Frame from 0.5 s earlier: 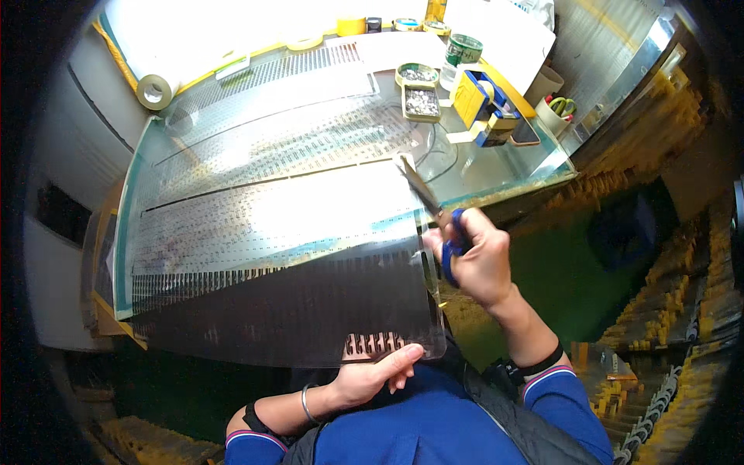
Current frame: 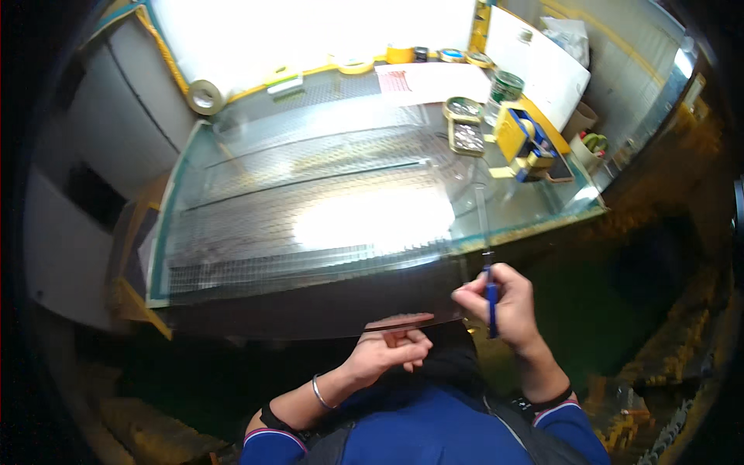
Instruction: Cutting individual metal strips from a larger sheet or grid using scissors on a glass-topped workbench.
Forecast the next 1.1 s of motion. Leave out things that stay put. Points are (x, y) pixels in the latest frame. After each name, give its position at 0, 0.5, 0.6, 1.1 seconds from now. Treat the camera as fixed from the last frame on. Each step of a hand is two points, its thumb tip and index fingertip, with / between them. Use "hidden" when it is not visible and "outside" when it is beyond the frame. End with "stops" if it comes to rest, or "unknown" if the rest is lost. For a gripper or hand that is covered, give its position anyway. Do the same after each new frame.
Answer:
blue-handled scissors: (488, 262) (560, 241) (587, 241) (604, 146)
large sheet with metal strip grid: (316, 263) (321, 239) (324, 244) (294, 215)
left hand: (416, 340)/(423, 327) (186, 324)/(186, 324) (174, 322)/(171, 312) (159, 287)/(160, 290)
right hand: (464, 293)/(478, 288) (555, 252)/(538, 256) (592, 243)/(561, 257) (615, 132)/(596, 136)

